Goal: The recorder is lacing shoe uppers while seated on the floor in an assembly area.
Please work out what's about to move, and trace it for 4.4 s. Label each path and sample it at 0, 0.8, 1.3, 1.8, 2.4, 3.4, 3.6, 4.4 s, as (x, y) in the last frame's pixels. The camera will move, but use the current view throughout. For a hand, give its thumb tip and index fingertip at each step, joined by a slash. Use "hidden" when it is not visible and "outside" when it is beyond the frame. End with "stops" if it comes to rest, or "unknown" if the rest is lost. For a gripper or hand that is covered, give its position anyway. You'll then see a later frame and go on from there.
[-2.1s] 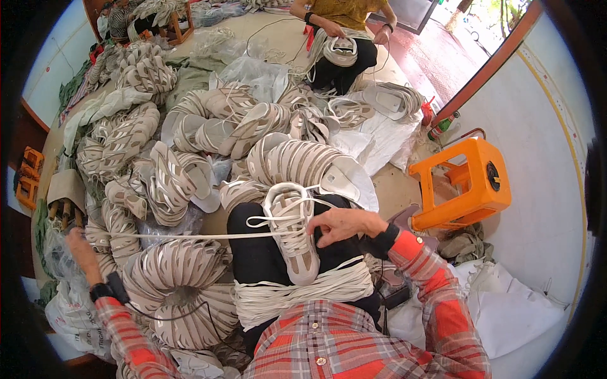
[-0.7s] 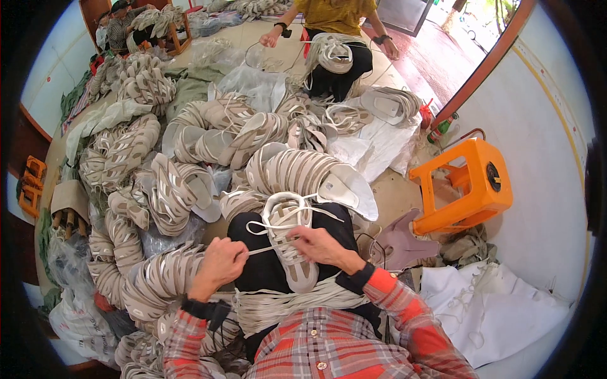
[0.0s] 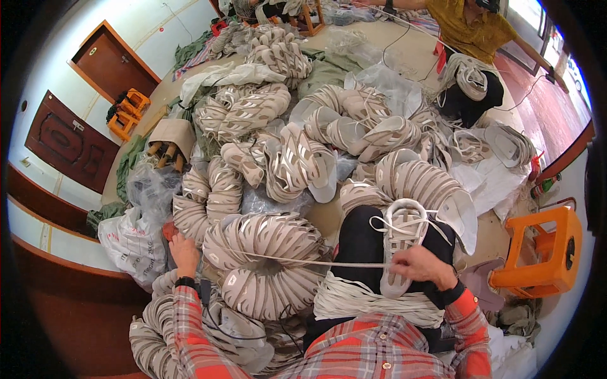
beige shoe upper: (402, 247) (402, 246) (401, 241) (401, 246) (429, 243) (429, 243) (429, 243) (405, 248)
cream flat shoelace: (318, 263) (386, 248) (383, 248) (381, 246) (375, 240) (495, 275) (386, 256) (394, 246)
left hand: (190, 245)/(189, 245) (379, 247)/(377, 245) (379, 244)/(375, 245) (377, 244)/(374, 245) (332, 241)/(338, 226) (444, 282)/(445, 278) (258, 310)/(291, 269) (385, 243)/(383, 243)
right hand: (389, 270)/(393, 267) (399, 254)/(398, 249) (389, 259)/(385, 244) (389, 245)/(389, 239) (444, 207)/(440, 203) unknown

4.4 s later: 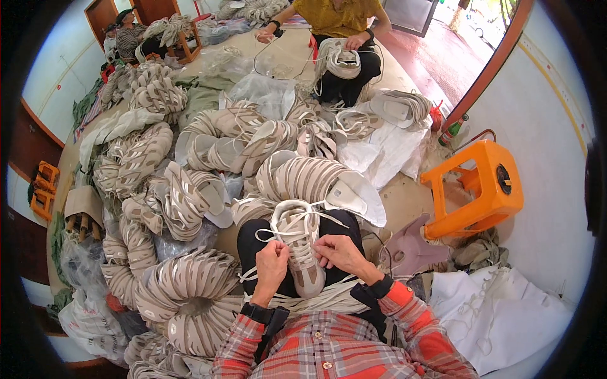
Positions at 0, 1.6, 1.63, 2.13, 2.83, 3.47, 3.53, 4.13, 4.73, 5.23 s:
cream flat shoelace: (297, 248) (333, 238) (333, 239) (303, 242) (335, 262) (302, 238) (302, 237) (310, 241) (283, 235) (224, 253)
left hand: (288, 248)/(286, 248) (289, 260)/(285, 260) (292, 264)/(288, 265) (275, 274)/(275, 262) (349, 274)/(354, 264) (301, 242)/(304, 237) (299, 244)/(304, 239) (301, 234)/(301, 233) (177, 244)/(174, 239) (104, 236)/(106, 232)
right hand: (317, 247)/(316, 251) (392, 222)/(395, 219) (400, 224)/(403, 222) (336, 243)/(342, 248) (436, 206)/(438, 199) (311, 243)/(310, 237) (315, 244)/(312, 238) (322, 245)/(323, 240) (341, 269)/(340, 265) (272, 253)/(273, 250)

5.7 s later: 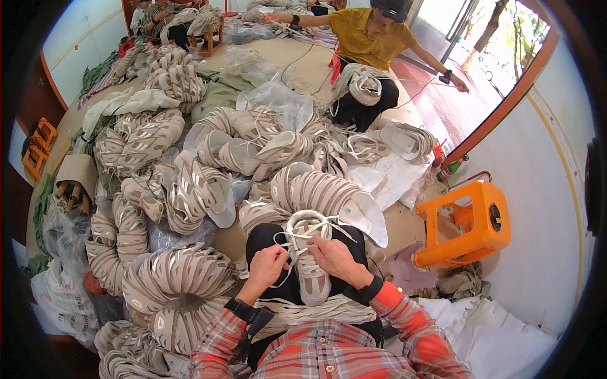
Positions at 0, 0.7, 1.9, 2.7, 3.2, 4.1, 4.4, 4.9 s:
beige shoe upper: (311, 257) (312, 257) (311, 257) (315, 253) (314, 240) (314, 257) stops
cream flat shoelace: (298, 254) (296, 254) (322, 241) (373, 238) (336, 260) (338, 264) (320, 260) (319, 246)
left hand: (288, 253)/(286, 257) (290, 249)/(286, 252) (286, 255)/(289, 255) (332, 249)/(333, 246) (332, 266)/(328, 263) (302, 233)/(304, 228) (295, 241)/(296, 237) (312, 238)/(315, 234)
right hand: (311, 250)/(311, 248) (303, 244)/(297, 246) (434, 182)/(429, 176) (463, 208)/(462, 206) (344, 268)/(347, 272) (398, 254)/(395, 254) (335, 244)/(336, 243) (324, 240)/(326, 239)

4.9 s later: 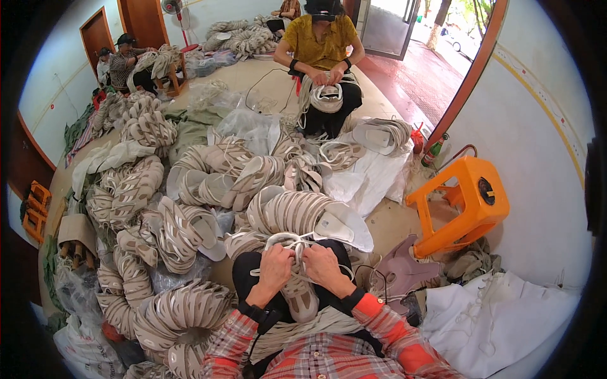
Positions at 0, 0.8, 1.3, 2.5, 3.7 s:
beige shoe upper: (295, 278) (293, 275) (292, 277) (295, 257) (290, 263)
cream flat shoelace: (299, 265) (286, 256) (256, 258) (301, 244) (286, 250)
left hand: (290, 258)/(292, 255) (275, 252)/(274, 256) (199, 259)/(204, 259) (295, 247)/(293, 242) (274, 246)/(269, 247)
right hand: (303, 258)/(305, 256) (301, 256)/(305, 253) (312, 281)/(311, 277) (300, 275)/(304, 271) (325, 273)/(319, 265)

